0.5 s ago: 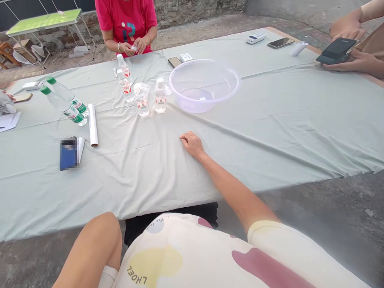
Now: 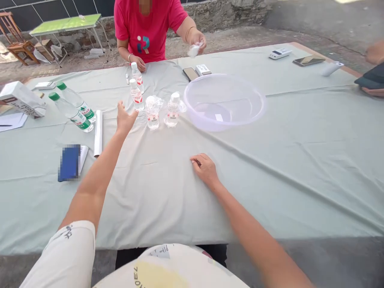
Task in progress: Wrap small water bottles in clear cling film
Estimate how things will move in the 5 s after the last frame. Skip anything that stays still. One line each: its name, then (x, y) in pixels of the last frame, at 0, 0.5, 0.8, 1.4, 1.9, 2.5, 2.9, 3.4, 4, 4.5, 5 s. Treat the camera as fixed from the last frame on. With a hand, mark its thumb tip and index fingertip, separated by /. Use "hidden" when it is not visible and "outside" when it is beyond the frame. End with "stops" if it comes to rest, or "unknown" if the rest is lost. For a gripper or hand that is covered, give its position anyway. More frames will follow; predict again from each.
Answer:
small water bottle with red label: (137, 96) (136, 98) (135, 133) (162, 171) (164, 173) (164, 173) (156, 180) (156, 180) (156, 180) (156, 180) (172, 177)
sheet of clear cling film: hidden hidden hidden hidden hidden (208, 105) (153, 184) (144, 209) (143, 204) (153, 194) (148, 190)
left hand: (137, 112)/(123, 101) (141, 103)/(132, 93) (142, 138)/(134, 127) (171, 171)/(167, 164) (164, 168)/(158, 159) (156, 170)/(156, 163) (158, 180)/(158, 176) (143, 196)/(151, 187) (115, 202)/(114, 199) (122, 186)/(122, 194) (130, 182)/(130, 185)
right hand: (195, 161)/(190, 161) (196, 161)/(191, 162) (195, 162)/(191, 162) (166, 183)/(168, 162) (210, 115)/(207, 119) (211, 111)/(208, 114) (165, 216)/(158, 213) (154, 195)/(156, 197) (175, 184)/(177, 182) (185, 150)/(181, 158) unknown

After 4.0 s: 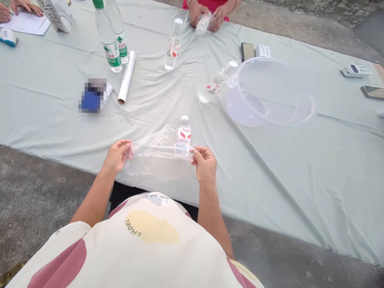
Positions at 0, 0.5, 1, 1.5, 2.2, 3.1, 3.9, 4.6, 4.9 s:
small water bottle with red label: (184, 136) (184, 136) (199, 140) (214, 143) (197, 162) (193, 161) (193, 161) (178, 154) (169, 151)
sheet of clear cling film: (161, 154) (170, 150) (163, 146) (168, 144) (166, 147) (172, 153) (169, 154) (160, 154) (153, 152)
left hand: (132, 144)/(130, 143) (139, 135)/(137, 141) (146, 134)/(145, 137) (173, 152)/(177, 146) (177, 168)/(183, 146) (151, 149)/(153, 145) (204, 139)/(208, 140) (182, 130)/(183, 130) (166, 123)/(169, 124)
right hand: (194, 149)/(194, 149) (215, 124)/(203, 131) unknown

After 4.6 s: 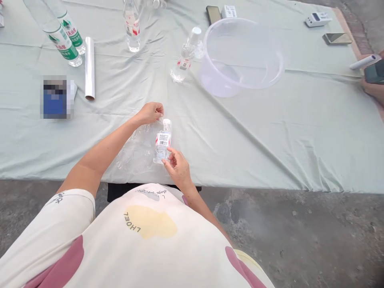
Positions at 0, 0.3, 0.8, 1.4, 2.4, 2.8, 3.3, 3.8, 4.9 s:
small water bottle with red label: (163, 142) (153, 141) (156, 143) (125, 138) (141, 151) (159, 127) (159, 61) (163, 55) (163, 55)
sheet of clear cling film: (144, 146) (137, 146) (143, 144) (122, 135) (140, 151) (159, 127) (159, 61) (163, 53) (163, 53)
left hand: (161, 116)/(162, 117) (143, 113)/(147, 113) (151, 147)/(155, 138) (123, 158)/(122, 149) (118, 160)/(125, 148) (146, 131)/(159, 133) (163, 135)/(165, 133) (162, 135)/(165, 133) (141, 31)/(123, 16)
right hand: (165, 160)/(166, 149) (148, 170)/(147, 158) (164, 143)/(165, 137) (123, 145)/(119, 142) (163, 133)/(151, 130) (162, 110)/(167, 108) (154, 34)/(161, 30) (174, 29)/(176, 17) (189, 121)/(187, 121)

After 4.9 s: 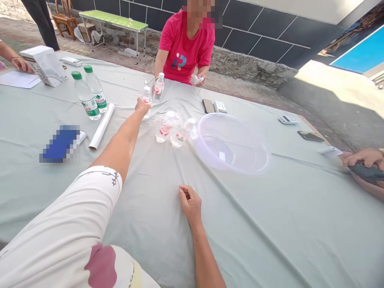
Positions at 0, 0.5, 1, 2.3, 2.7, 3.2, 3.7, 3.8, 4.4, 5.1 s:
small water bottle with red label: (146, 102) (139, 131) (160, 193) (179, 198) stops
roll of cling film: (102, 126) (102, 126) hidden (139, 186) (149, 192) (159, 190) (153, 185) (149, 184) (147, 187) (143, 205)
left hand: (153, 107)/(142, 97) (142, 138)/(140, 128) (160, 193)/(161, 194) (111, 236)/(127, 232) (125, 232)/(141, 245) (142, 236)/(150, 238) (144, 233)/(147, 228) (138, 227)/(147, 228) (134, 213)/(135, 221) (128, 210)/(139, 198)
right hand: (182, 190)/(179, 189) (182, 189)/(181, 186) (156, 206)/(169, 183) (124, 198)/(128, 191) (154, 201)/(151, 186) (160, 211)/(156, 196) (151, 213)/(148, 215) (144, 218)/(143, 219) (138, 221)/(146, 206) (136, 234)/(138, 219)

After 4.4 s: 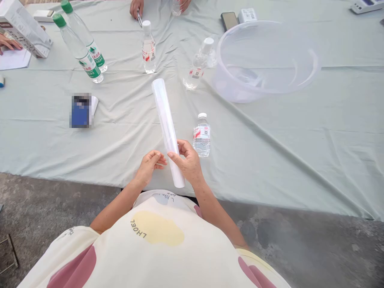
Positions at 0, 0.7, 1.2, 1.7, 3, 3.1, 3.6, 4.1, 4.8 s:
roll of cling film: (168, 133) (165, 148) (164, 159) (161, 164) (166, 160) (164, 159) (158, 152) (158, 153) (156, 157)
left hand: (162, 150)/(164, 157) (156, 142)/(164, 136) (145, 119)/(150, 116) (154, 126)/(145, 125) (163, 133)/(152, 117) (163, 135)/(155, 117) (153, 129)/(145, 113) (151, 131)/(142, 116) (151, 135)/(143, 121)
right hand: (167, 152)/(171, 143) (168, 161)/(166, 154) (172, 170)/(168, 167) (169, 175)/(165, 173) (172, 161)/(167, 162) (170, 162)/(167, 164) (169, 159)/(165, 160) (170, 159)/(169, 160) (165, 162)/(165, 165)

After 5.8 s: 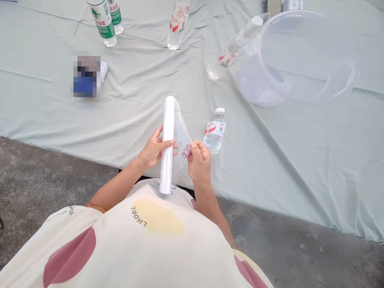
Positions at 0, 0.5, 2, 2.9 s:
roll of cling film: (167, 145) (162, 137) (174, 123) (159, 124)
left hand: (178, 142)/(171, 128) (168, 139)/(169, 127) (184, 128)/(175, 121) (163, 119)/(157, 110)
right hand: (188, 142)/(189, 149) (204, 123)/(189, 127) (246, 94)/(236, 101) (230, 95)/(230, 97)

